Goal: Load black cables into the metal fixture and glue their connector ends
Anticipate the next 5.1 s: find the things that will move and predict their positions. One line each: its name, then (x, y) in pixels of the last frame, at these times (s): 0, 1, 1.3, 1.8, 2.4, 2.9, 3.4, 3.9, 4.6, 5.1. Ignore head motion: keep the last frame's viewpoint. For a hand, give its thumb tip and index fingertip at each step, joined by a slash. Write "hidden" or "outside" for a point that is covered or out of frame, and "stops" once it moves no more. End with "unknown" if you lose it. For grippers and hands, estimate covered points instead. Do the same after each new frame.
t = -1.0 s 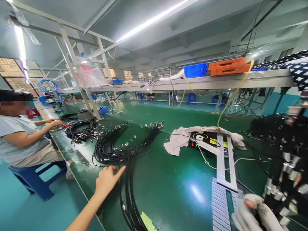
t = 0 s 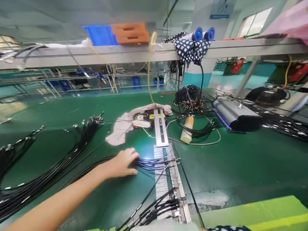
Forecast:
bundle of black cables with connectors: (149, 215) hidden hidden hidden hidden (163, 192) stops
black cable with connector: hidden (147, 166) (154, 161) (156, 155) (157, 158) (158, 156) (153, 157) stops
black cable with connector: hidden hidden hidden hidden hidden hidden (148, 163) (153, 157) (161, 155) (160, 158)
left hand: (143, 170)/(141, 164) (139, 166)/(138, 169) (151, 163)/(156, 162) (149, 156)/(157, 157) (146, 160)/(156, 158) (153, 158)/(160, 157) (142, 173)/(145, 173) (149, 162)/(152, 163) (152, 159)/(160, 160) (148, 166)/(158, 161)
right hand: (146, 208)/(138, 219) (177, 152)/(173, 145) (177, 150)/(173, 146) (176, 150)/(172, 149) (175, 150)/(172, 148) (176, 153)/(173, 151) (179, 158)/(174, 154) (178, 157)/(174, 154) (178, 157)/(175, 155) (179, 162)/(170, 158)

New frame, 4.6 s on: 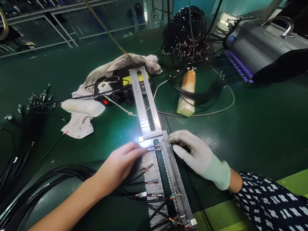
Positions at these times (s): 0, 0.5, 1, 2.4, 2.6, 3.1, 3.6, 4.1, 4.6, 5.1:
black cable with connector: (148, 151) (146, 153) (137, 160) stops
black cable with connector: hidden hidden (133, 164) (135, 162) (135, 162) (145, 158) (145, 157) (143, 160) stops
black cable with connector: hidden hidden hidden (133, 192) (134, 197) (147, 160) (149, 161) (147, 161) (153, 158) (150, 166)
left hand: (136, 155)/(148, 153) (132, 163)/(146, 154) (129, 168)/(132, 169) (128, 198)/(129, 197) (130, 203)/(133, 207) (133, 167)/(148, 161) (135, 170)/(147, 162) (136, 173)/(149, 162) (146, 167)/(156, 159) (142, 185)/(151, 174)
right hand: (175, 146)/(170, 143) (177, 150)/(163, 147) (179, 151)/(169, 149) (182, 157)/(175, 158) (181, 155)/(174, 157) (180, 154)/(173, 156) (180, 154)/(173, 155) (179, 153)/(174, 155) (179, 153)/(174, 156) (182, 157)/(175, 159)

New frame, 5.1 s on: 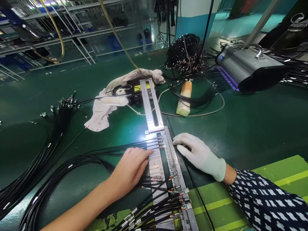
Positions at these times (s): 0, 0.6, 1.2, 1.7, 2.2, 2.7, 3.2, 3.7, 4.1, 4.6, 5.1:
black cable with connector: hidden hidden hidden hidden (148, 161) (154, 154) (156, 154) (149, 156) (160, 155) (149, 157) (149, 157)
black cable with connector: hidden hidden hidden hidden hidden hidden hidden hidden hidden (143, 182) (150, 165)
left hand: (146, 163)/(154, 156) (148, 152)/(157, 150) (148, 153)/(156, 149) (143, 162)/(153, 152) (143, 165)/(149, 164) (148, 159)/(155, 155) (144, 163)/(156, 154) (143, 180)/(149, 182) (152, 163)/(163, 155) (131, 190)/(139, 178) (132, 172)/(139, 170)

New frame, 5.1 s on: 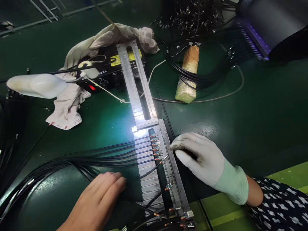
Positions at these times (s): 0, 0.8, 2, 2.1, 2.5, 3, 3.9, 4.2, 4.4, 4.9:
black cable with connector: (141, 177) (142, 170) (140, 169) (141, 169) (144, 167) stops
black cable with connector: hidden hidden hidden hidden hidden hidden (140, 185) (148, 175) (147, 176) (150, 174)
left hand: (117, 187)/(127, 182) (124, 182)/(138, 170) (125, 182)/(136, 171) (126, 183)/(138, 171) (127, 182)/(142, 168) (127, 188)/(142, 169) (131, 193)/(141, 189) (129, 187)/(147, 177) (127, 188)/(147, 178) (133, 184)/(150, 174)
right hand: (179, 150)/(172, 151) (179, 150)/(172, 151) (179, 150)/(172, 151) (179, 150)/(172, 151) (178, 149)/(172, 151) (178, 150)/(173, 152) (187, 222)/(174, 205) (181, 149)/(174, 149) stops

